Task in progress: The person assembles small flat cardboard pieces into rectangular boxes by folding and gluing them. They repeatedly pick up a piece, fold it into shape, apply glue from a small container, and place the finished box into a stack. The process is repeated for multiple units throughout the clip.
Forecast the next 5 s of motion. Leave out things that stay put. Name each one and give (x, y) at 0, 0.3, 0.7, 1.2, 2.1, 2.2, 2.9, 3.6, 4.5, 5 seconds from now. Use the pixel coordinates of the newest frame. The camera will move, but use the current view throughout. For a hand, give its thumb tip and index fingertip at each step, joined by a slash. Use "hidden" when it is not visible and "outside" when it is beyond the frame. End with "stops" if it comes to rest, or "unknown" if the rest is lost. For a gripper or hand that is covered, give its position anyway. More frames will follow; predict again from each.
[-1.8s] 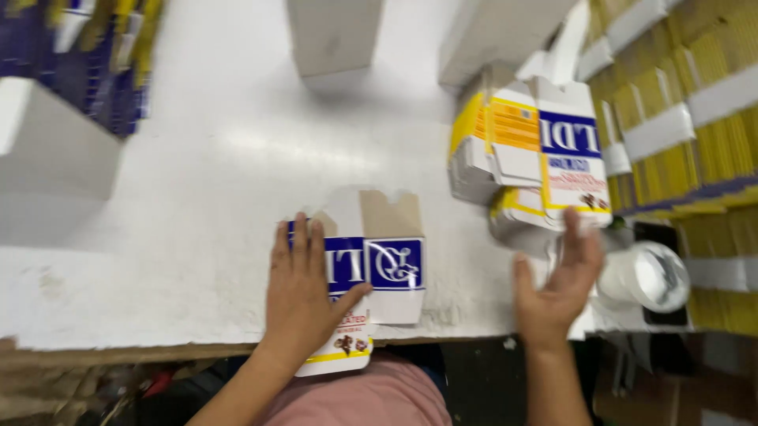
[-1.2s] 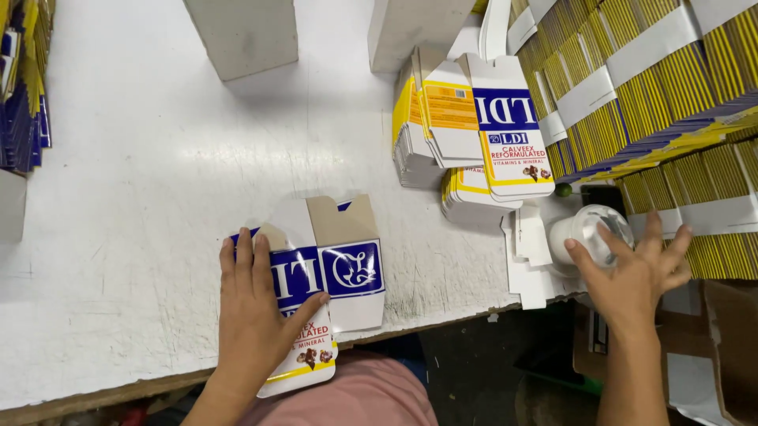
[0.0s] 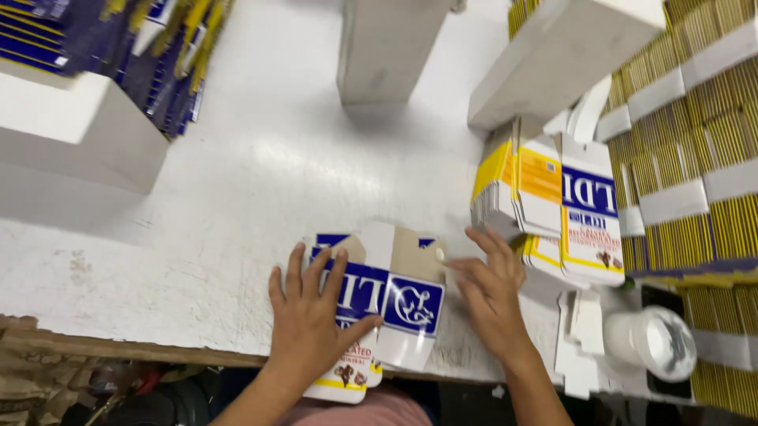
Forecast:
blue, white and yellow LDI carton: (370, 310) (368, 303) (365, 299) (372, 298) (368, 306) (368, 312) (367, 313) (335, 329) hidden hidden
blue, white and yellow LDI carton: (572, 204) (572, 204) (572, 204) (572, 204) (572, 204) (572, 204) (601, 172) (439, 306) (381, 289) (377, 286)
left hand: (380, 320)/(338, 251) (379, 316)/(331, 250) (378, 315)/(330, 249) (377, 311)/(330, 254) (372, 263)/(373, 234) (374, 288)/(399, 263) (393, 287)/(392, 244) (395, 259)/(379, 231) (387, 295)/(341, 234) (389, 300)/(340, 236)
right hand: (460, 279)/(449, 264) (407, 286)/(394, 257) (425, 271)/(424, 237) (472, 278)/(464, 258) (404, 252)/(427, 215) (451, 243)/(485, 209) (590, 244)/(678, 220) (499, 282)/(465, 228) (418, 244)/(458, 207) (449, 255)/(443, 222)

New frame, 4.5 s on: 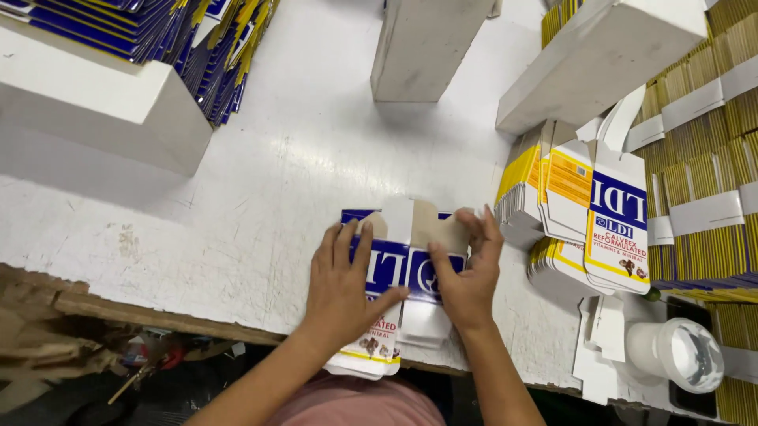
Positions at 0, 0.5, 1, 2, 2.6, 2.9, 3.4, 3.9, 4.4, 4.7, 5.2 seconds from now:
blue, white and yellow LDI carton: (399, 284) (395, 281) (391, 282) (402, 306) (390, 298) (390, 303) (390, 305) (356, 330) (356, 330) hidden hidden
blue, white and yellow LDI carton: (602, 213) (602, 213) (602, 213) (602, 213) (602, 213) (605, 208) (611, 217) (439, 276) (450, 314) (402, 282) (398, 280)
left hand: (405, 290)/(364, 228) (406, 296)/(362, 230) (403, 290)/(358, 228) (397, 260)/(398, 237) (392, 275)/(417, 253) (388, 281)/(421, 258) (402, 278)/(417, 261) (396, 252)/(403, 243) (397, 239)/(394, 239) (394, 257)/(379, 210) (402, 282)/(364, 217)
right hand: (438, 243)/(480, 208) (467, 256)/(463, 223) (403, 258)/(390, 226) (474, 255)/(501, 231) (443, 247)/(463, 215) (575, 246)/(678, 223) (613, 254)/(716, 239) (482, 307)/(544, 244) (510, 283)/(471, 219) (427, 251)/(481, 205) (428, 245)/(475, 203)

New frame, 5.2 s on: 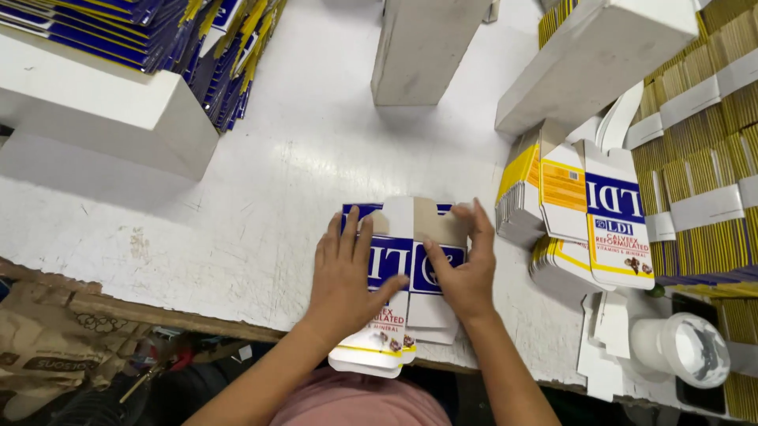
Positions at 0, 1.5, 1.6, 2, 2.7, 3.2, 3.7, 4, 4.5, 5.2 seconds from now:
blue, white and yellow LDI carton: (399, 278) (401, 290) (402, 297) (403, 299) (398, 282) (400, 287) (362, 329) (362, 329) hidden hidden
blue, white and yellow LDI carton: (599, 213) (599, 213) (599, 213) (599, 213) (599, 213) (604, 201) (445, 297) (453, 317) (407, 291) (418, 286)
left hand: (404, 280)/(365, 217) (395, 261)/(375, 232) (397, 252)/(388, 228) (393, 250)/(397, 233) (414, 258)/(419, 239) (415, 271)/(425, 254) (404, 261)/(410, 250) (415, 260)/(404, 226) (395, 259)/(388, 222) (420, 294)/(377, 224)
right hand: (427, 244)/(472, 202) (491, 240)/(514, 212) (492, 242)/(511, 215) (478, 238)/(509, 213) (444, 236)/(468, 203) (607, 238)/(698, 212) (487, 288)/(545, 224) (518, 267)/(515, 223) (435, 244)/(482, 204) (451, 260)/(499, 205)

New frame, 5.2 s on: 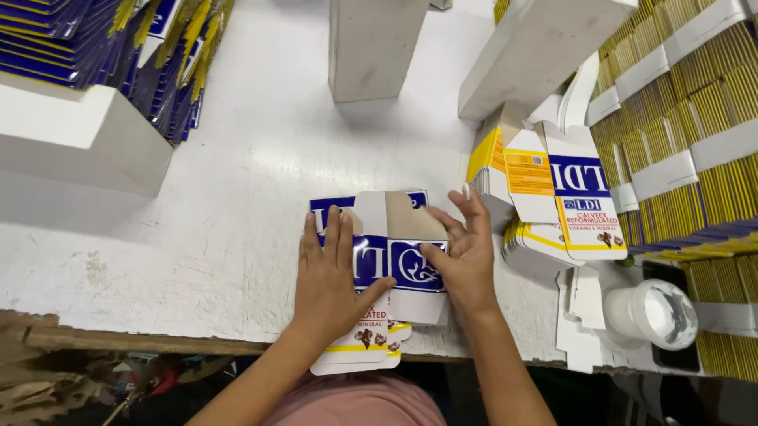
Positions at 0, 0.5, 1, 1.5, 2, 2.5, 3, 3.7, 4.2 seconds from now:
blue, white and yellow LDI carton: (381, 275) (380, 272) (377, 271) (376, 272) (368, 271) (367, 285) (363, 285) (366, 288) (366, 297)
blue, white and yellow LDI carton: (566, 189) (566, 189) (566, 189) (566, 189) (566, 189) (566, 189) (566, 189) (569, 182) (512, 204)
left hand: (393, 283)/(341, 217) (386, 283)/(340, 217) (382, 285)/(344, 218) (383, 282)/(338, 225) (384, 279)/(337, 222) (368, 263)/(331, 232) (369, 262)/(333, 219) (386, 277)/(393, 254) (371, 263)/(372, 212)
right hand: (419, 245)/(462, 186) (611, 316)/(659, 295) (627, 322)/(651, 317) (482, 265)/(486, 232) (398, 254)/(391, 225) (453, 240)/(483, 208) (414, 231)/(425, 205) (555, 234)/(633, 179) (518, 285)/(581, 222)

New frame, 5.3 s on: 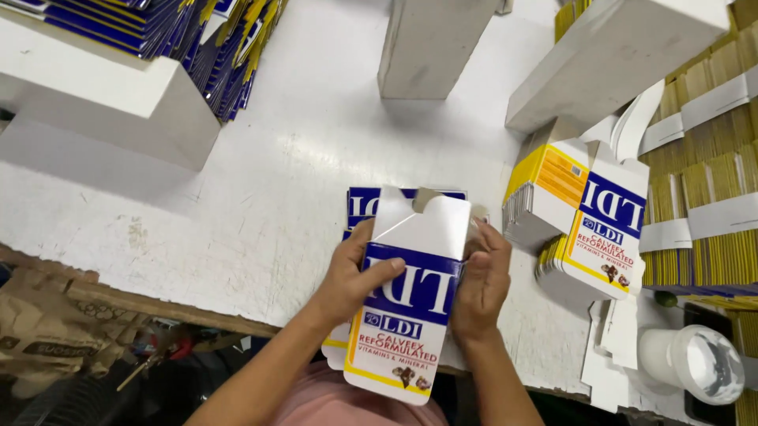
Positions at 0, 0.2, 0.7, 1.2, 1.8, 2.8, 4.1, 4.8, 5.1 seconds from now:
blue, white and yellow LDI carton: (409, 296) (401, 277) (413, 276) (406, 272) (395, 279) (408, 294) (403, 290) (368, 319) (368, 319)
blue, white and yellow LDI carton: (596, 213) (596, 213) (596, 213) (596, 213) (596, 213) (596, 213) (628, 199) (470, 308) (457, 311)
left hand: (400, 266)/(401, 230) (385, 252)/(375, 207) (419, 289)/(373, 223) (416, 286)/(379, 226) (413, 285)/(367, 227) (394, 261)/(402, 234) (434, 280)/(440, 258) (436, 262)/(423, 218) (432, 259)/(422, 226)
right hand: (477, 256)/(477, 226) (462, 242)/(481, 221) (462, 262)/(530, 220) (481, 254)/(476, 230) (394, 253)/(394, 216) (490, 250)/(523, 223) (627, 244)/(731, 241) (550, 310)/(537, 225) (514, 322)/(497, 216)

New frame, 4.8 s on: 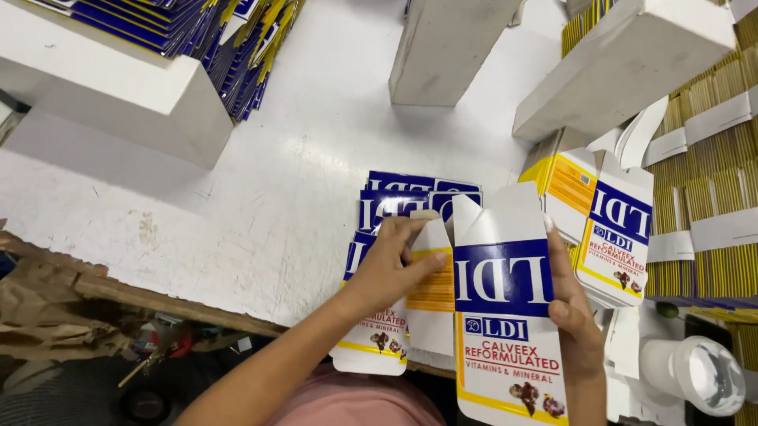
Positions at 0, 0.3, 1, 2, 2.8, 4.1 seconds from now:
blue, white and yellow LDI carton: (491, 302) (480, 302) (413, 274) (426, 277) (423, 270) (424, 305)
left hand: (443, 260)/(430, 217) (441, 257)/(428, 225) (402, 250)/(394, 220) (430, 288)/(389, 217) (431, 286)/(391, 220) (434, 255)/(432, 240)
right hand: (560, 308)/(544, 225) (526, 319)/(506, 216) (456, 241)/(491, 213) (659, 370)/(699, 365) (640, 331)/(648, 299) (526, 261)/(556, 237)

